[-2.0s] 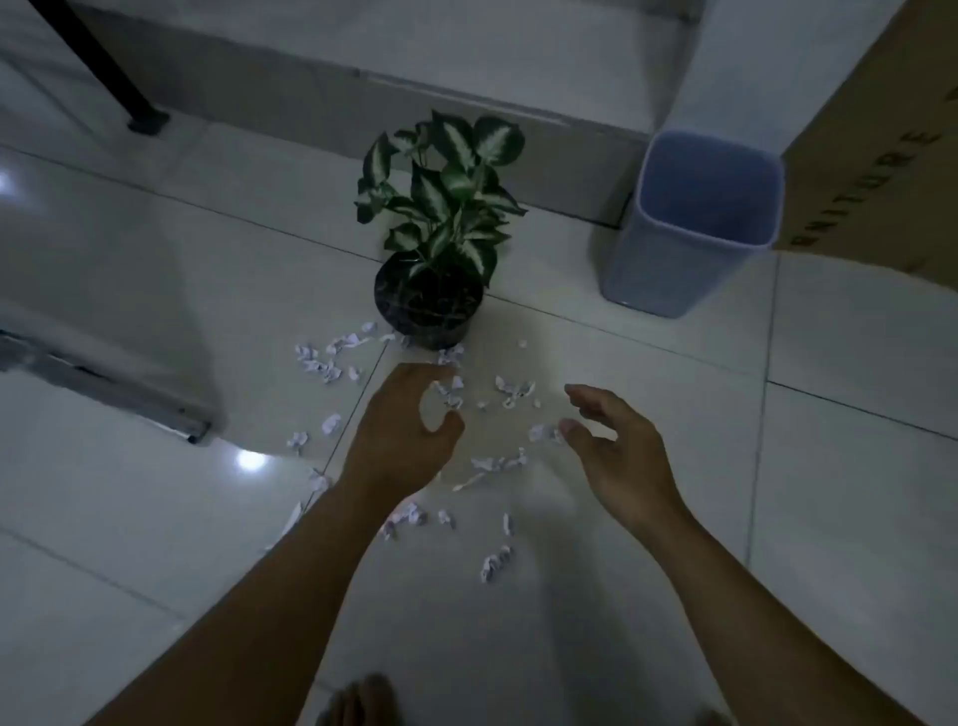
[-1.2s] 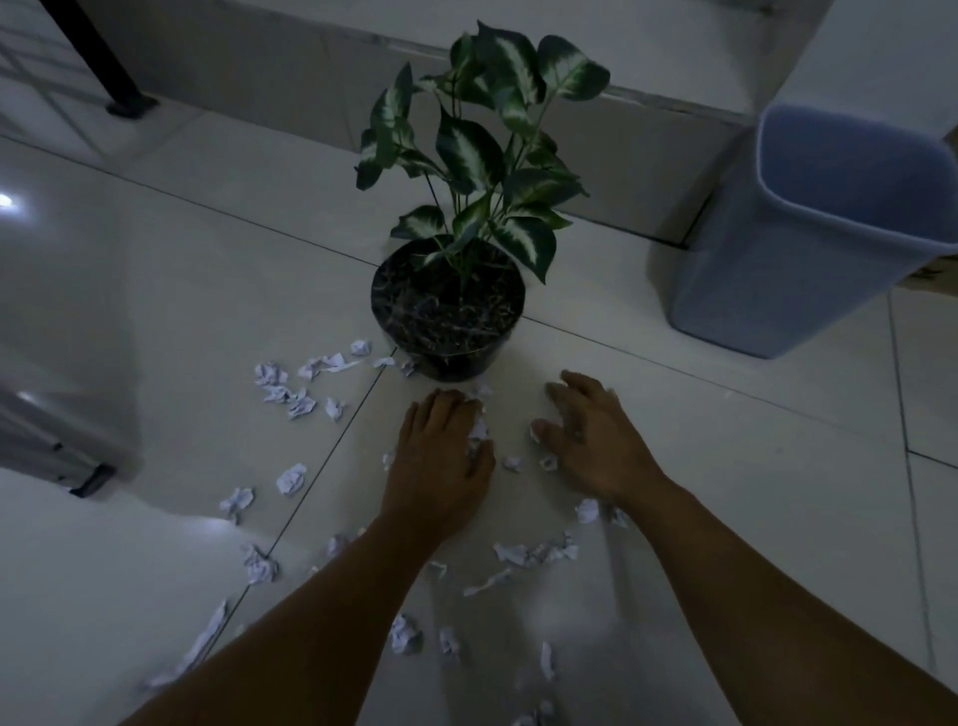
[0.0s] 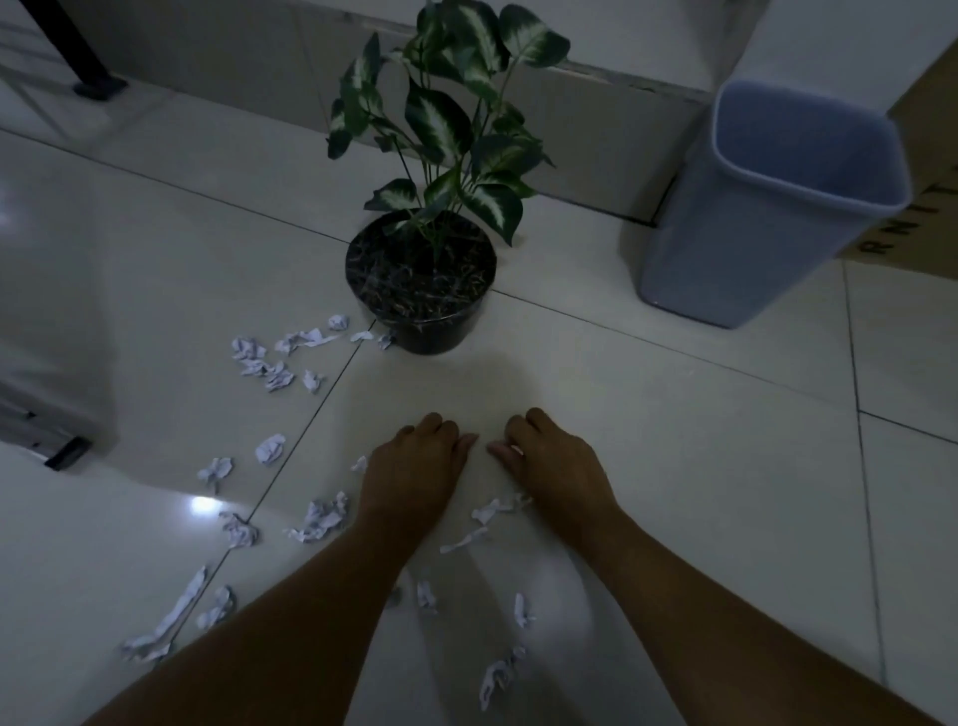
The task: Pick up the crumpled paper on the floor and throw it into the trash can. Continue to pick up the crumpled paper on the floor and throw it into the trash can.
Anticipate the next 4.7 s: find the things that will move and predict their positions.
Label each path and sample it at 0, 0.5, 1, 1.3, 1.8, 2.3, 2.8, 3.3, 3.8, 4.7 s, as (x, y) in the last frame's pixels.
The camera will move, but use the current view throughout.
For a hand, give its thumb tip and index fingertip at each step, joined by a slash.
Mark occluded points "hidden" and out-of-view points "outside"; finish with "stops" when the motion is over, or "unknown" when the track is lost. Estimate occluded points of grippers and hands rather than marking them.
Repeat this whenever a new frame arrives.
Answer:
crumpled white paper scraps: (518, 498) (579, 458) (773, 233) (890, 52) hidden hidden hidden hidden hidden hidden
crumpled white paper scraps: (498, 678) (498, 678) (498, 678) (498, 678) (498, 678) (498, 678) (498, 678) (498, 678) (498, 678) (563, 594)
left hand: (469, 436)/(449, 458) (513, 392)/(480, 433) (740, 157)/(715, 194) outside/(833, 62) outside/(826, 50) (725, 203)/(724, 207) (507, 449)/(516, 433) (432, 530)/(442, 491) (473, 601)/(471, 535) (505, 628)/(511, 604)
right hand: (495, 442)/(519, 450) (558, 408)/(583, 440) (854, 131)/(853, 183) (914, 2)/(916, 47) (876, 90)/(879, 85) (818, 262)/(817, 246) (590, 483)/(599, 430) (481, 556)/(471, 507) (551, 578)/(518, 548) (572, 594)/(555, 574)

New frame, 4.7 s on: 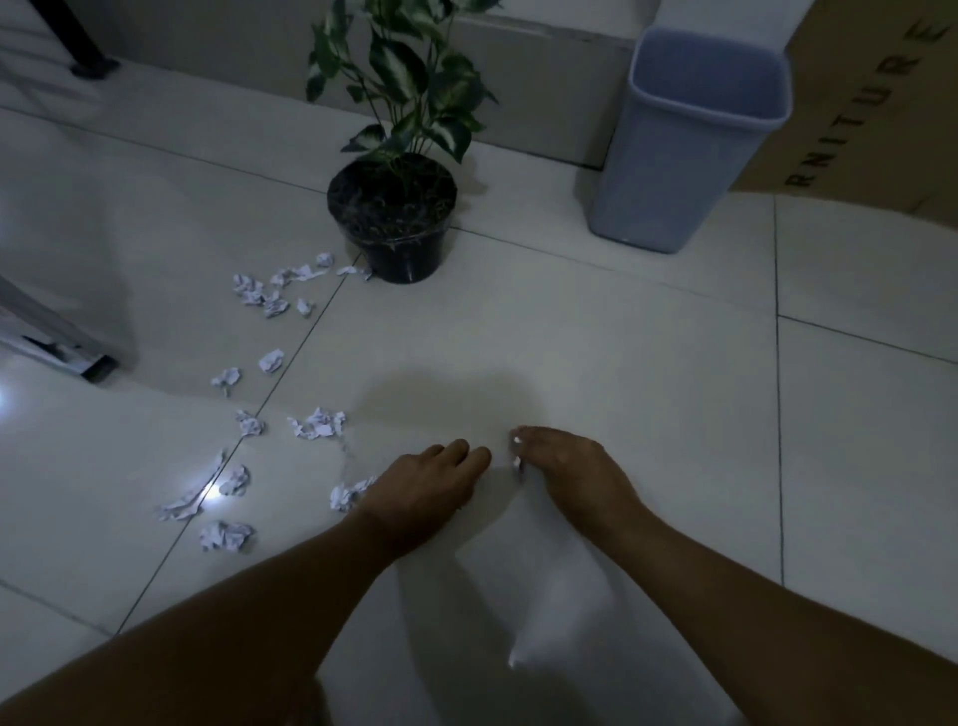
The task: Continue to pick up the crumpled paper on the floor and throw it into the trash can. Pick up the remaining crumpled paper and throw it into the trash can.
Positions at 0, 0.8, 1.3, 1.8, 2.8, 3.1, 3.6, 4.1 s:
crumpled white paper scraps: hidden (658, 107) (685, 91) hidden hidden hidden hidden hidden
crumpled white paper scraps: (518, 457) (716, 91) (742, 72) hidden hidden hidden hidden hidden
crumpled white paper scraps: (259, 295) (259, 295) (259, 295) (259, 295) (259, 295) (259, 295) (253, 315) (248, 350)
crumpled white paper scraps: (313, 269) (313, 269) (313, 269) (313, 269) (313, 269) (313, 269) (281, 292) (292, 312)
left hand: (471, 486)/(476, 467) (638, 87)/(623, 86) outside (643, 34)/(640, 25) (233, 257)/(224, 215) (268, 282)/(243, 240) (268, 317)/(265, 289) (270, 347)/(268, 329)
right hand: (523, 450)/(513, 445) (694, 110)/(707, 89) (784, 46)/outside (698, 61)/(692, 23) (339, 290)/(316, 259) (317, 306)/(302, 262) (286, 280)/(281, 257) (282, 322)/(282, 292)

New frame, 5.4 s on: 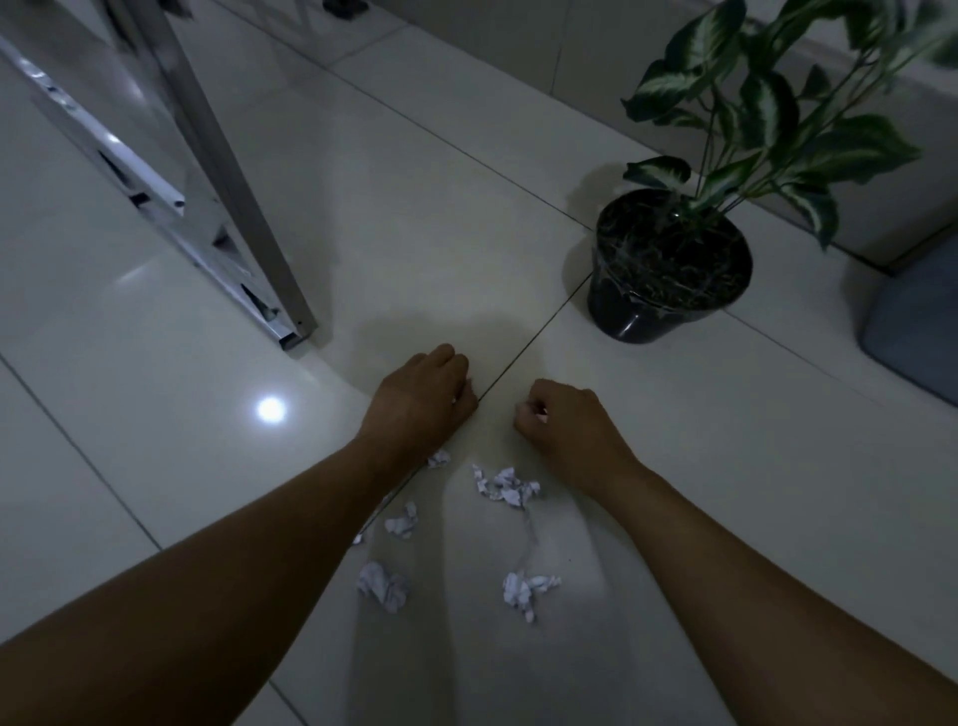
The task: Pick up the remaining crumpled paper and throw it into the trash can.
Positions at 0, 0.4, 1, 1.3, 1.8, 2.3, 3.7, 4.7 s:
crumpled white paper scraps: hidden (543, 361) outside outside hidden hidden hidden hidden
crumpled white paper scraps: (536, 409) (682, 399) outside outside hidden hidden hidden hidden
crumpled white paper scraps: (394, 524) (394, 524) hidden hidden hidden hidden (442, 484) (400, 465)
crumpled white paper scraps: (507, 486) (507, 486) (507, 486) (507, 486) (507, 486) (507, 486) (484, 497) (565, 502)
left hand: (466, 385)/(451, 393) (558, 380)/(531, 385) outside outside outside outside (459, 503)/(446, 480) (417, 459)/(397, 479)
right hand: (523, 407)/(540, 427) (640, 390)/(649, 424) outside outside outside outside (474, 511)/(486, 482) (546, 504)/(566, 536)

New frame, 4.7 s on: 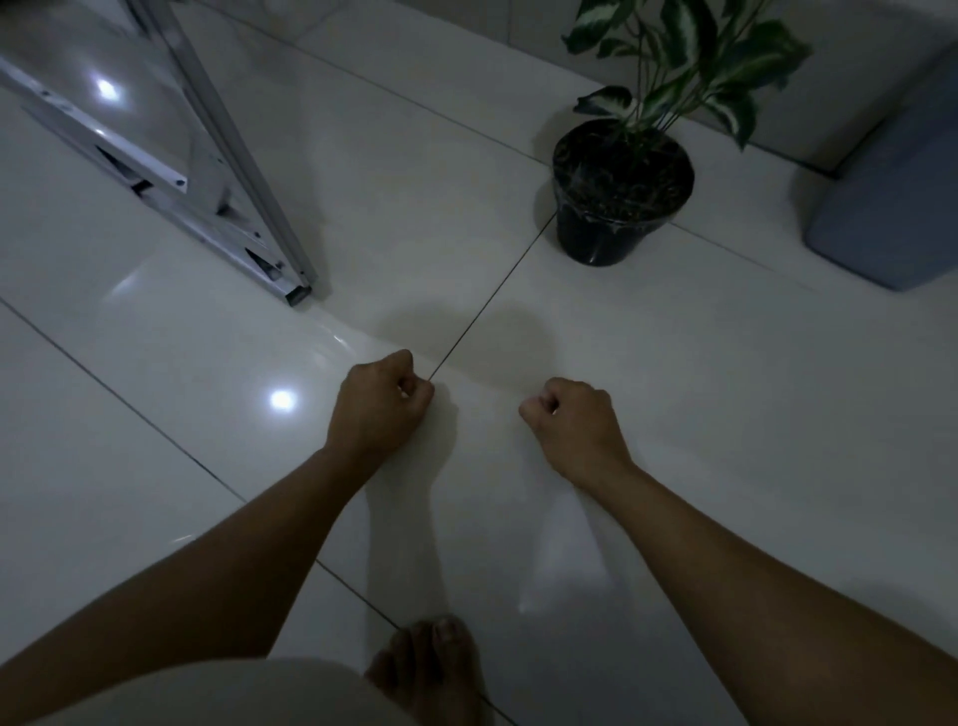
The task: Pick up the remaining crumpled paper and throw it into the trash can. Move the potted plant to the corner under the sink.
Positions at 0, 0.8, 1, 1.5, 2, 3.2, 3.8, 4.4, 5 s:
potted plant in black pot: (629, 162) (629, 162) (629, 162) (629, 162) (629, 162) (625, 159) (619, 164) (757, 42) outside
crumpled white paper scraps: (548, 403) outside outside outside hidden hidden hidden hidden hidden
left hand: (419, 381)/(403, 397) (940, 121)/(920, 112) outside outside outside (613, 176)/(592, 122) (647, 220)/(605, 153) (830, 99)/outside outside
right hand: (531, 404)/(550, 427) outside outside outside outside (660, 194)/(687, 158) (669, 182)/(682, 162) (896, 25)/(916, 9) outside

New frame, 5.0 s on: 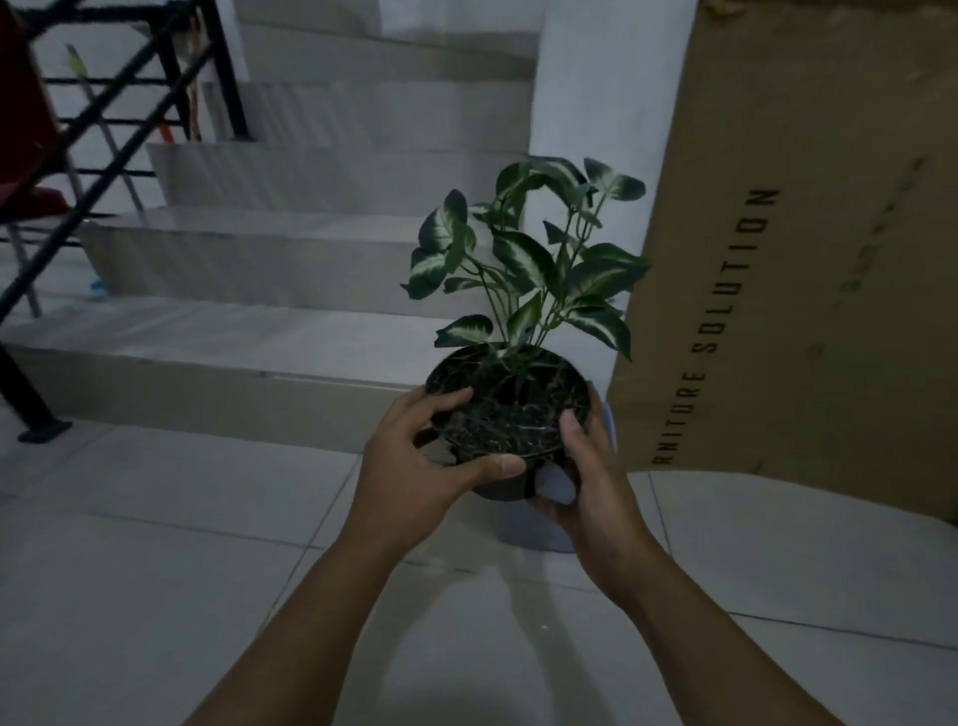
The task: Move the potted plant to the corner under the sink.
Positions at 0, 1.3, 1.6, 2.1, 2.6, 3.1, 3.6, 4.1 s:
potted plant in black pot: (512, 382) hidden hidden hidden hidden outside outside outside

